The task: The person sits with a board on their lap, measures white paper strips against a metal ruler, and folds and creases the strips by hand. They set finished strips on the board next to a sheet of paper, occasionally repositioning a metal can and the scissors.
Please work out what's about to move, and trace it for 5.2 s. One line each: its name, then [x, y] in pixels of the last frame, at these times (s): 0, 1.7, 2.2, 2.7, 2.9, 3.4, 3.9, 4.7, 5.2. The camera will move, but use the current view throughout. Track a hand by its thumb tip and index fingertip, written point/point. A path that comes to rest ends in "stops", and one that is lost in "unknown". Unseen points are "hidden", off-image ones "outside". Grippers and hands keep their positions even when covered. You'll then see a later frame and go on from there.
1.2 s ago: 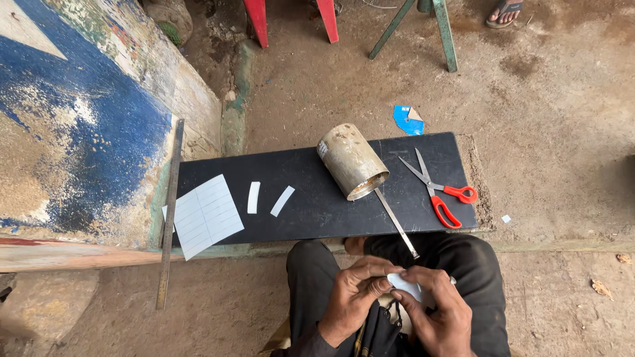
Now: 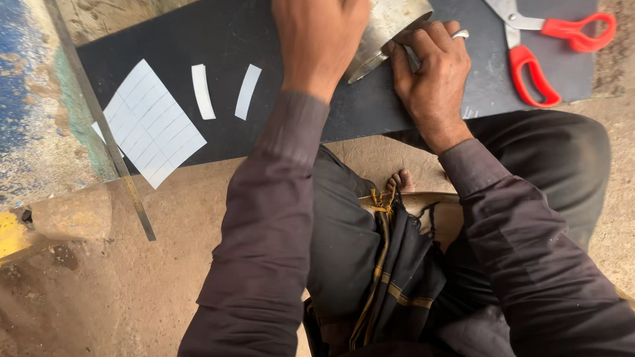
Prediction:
white paper strip: [412, 58] [399, 58] [400, 59] [401, 55] [400, 52] [396, 51] [391, 49] hidden hidden
right hand: [398, 48]/[404, 47] [391, 64]/[415, 41] [391, 60]/[408, 49] [393, 57]/[408, 47] [391, 60]/[412, 40] [391, 52]/[402, 49] [407, 66]/outside [391, 47]/outside [388, 39]/outside

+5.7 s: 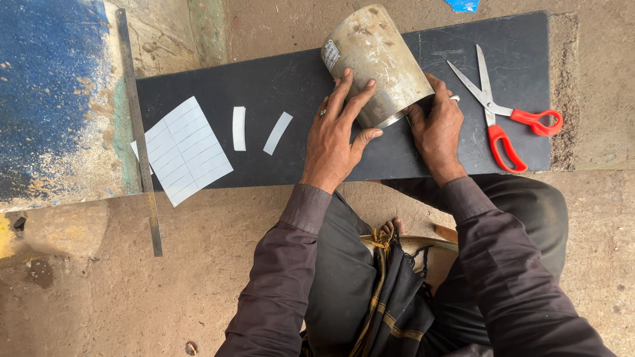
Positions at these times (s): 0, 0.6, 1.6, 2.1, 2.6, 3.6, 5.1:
white paper strip: [278, 133] [278, 133] [278, 133] [335, 154] [410, 240] [416, 236] [411, 243]
left hand: [383, 134]/[373, 85] [383, 135]/[372, 86] [233, 123]/[214, 118] [332, 168]/[320, 164] [422, 271]/[403, 221] [420, 241]/[417, 234] [415, 240]/[408, 231]
right hand: [397, 103]/[423, 70] [400, 99]/[421, 68] [466, 204]/[483, 176] [463, 227]/[468, 197] [423, 256]/[415, 241] [421, 250]/[419, 239] [418, 249]/[418, 235]

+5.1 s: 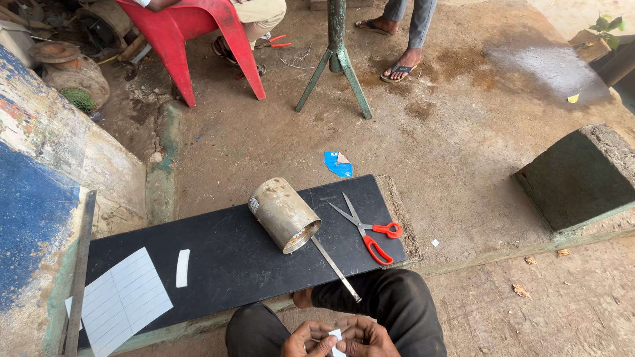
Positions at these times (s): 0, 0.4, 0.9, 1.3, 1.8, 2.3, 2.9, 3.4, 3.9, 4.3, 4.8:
white paper strip: [336, 343] [341, 343] [338, 337] outside outside outside outside outside [345, 356] stops
right hand: [337, 340]/[336, 328] [340, 337]/[338, 332] [341, 331]/[337, 325] [344, 336]/[344, 334] [349, 341]/[345, 334] stops

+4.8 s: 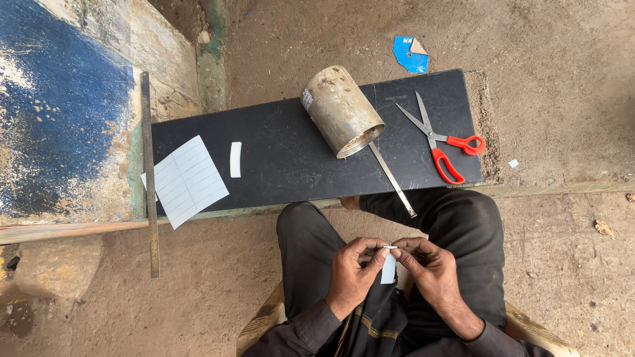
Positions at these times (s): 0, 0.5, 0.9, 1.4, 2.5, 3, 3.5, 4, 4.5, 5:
white paper strip: [389, 266] [388, 270] [389, 273] [390, 268] [386, 241] [388, 244] [384, 245] [382, 246] [382, 249] [386, 264]
left hand: [386, 251]/[385, 248] [387, 252]/[387, 249] [387, 254]/[388, 253] [385, 249]/[385, 247] [389, 240]/[384, 231] [388, 244]/[380, 237] [382, 241]/[379, 236] [380, 239]/[378, 236] [380, 239]/[379, 235] [381, 246]/[382, 241]
right hand: [398, 255]/[397, 247] [399, 256]/[396, 250] [398, 256]/[395, 252] [397, 249]/[396, 244] [390, 235]/[382, 220] [388, 232]/[389, 229] [387, 235]/[387, 228] [387, 237]/[380, 239] [395, 238]/[387, 228] [389, 250]/[388, 247]

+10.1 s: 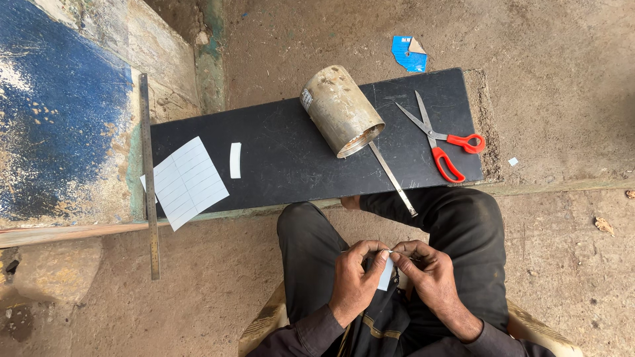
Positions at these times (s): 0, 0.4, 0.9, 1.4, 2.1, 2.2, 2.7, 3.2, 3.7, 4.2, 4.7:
white paper strip: [385, 272] [388, 265] [385, 261] [387, 223] [390, 160] [391, 159] [396, 155] stops
red-handled scissors: [432, 136] [432, 136] [432, 136] [432, 136] [432, 135] [432, 137] [446, 136] [466, 167] [464, 171] [460, 172] [459, 173]
left hand: [388, 253]/[386, 250] [384, 249]/[389, 246] [386, 250]/[384, 251] [384, 224]/[382, 219] [416, 172]/[406, 159] [419, 178]/[405, 156] [412, 186]/[411, 154] [418, 194]/[412, 158] stops
right hand: [397, 259]/[394, 254] [402, 252]/[399, 248] [395, 257]/[393, 252] [409, 230]/[410, 220] [410, 119]/[423, 108] [411, 118]/[423, 106] [422, 123]/[424, 125] [436, 162]/[440, 158] [433, 165]/[435, 159] [427, 161]/[429, 157] [430, 161]/[427, 155]

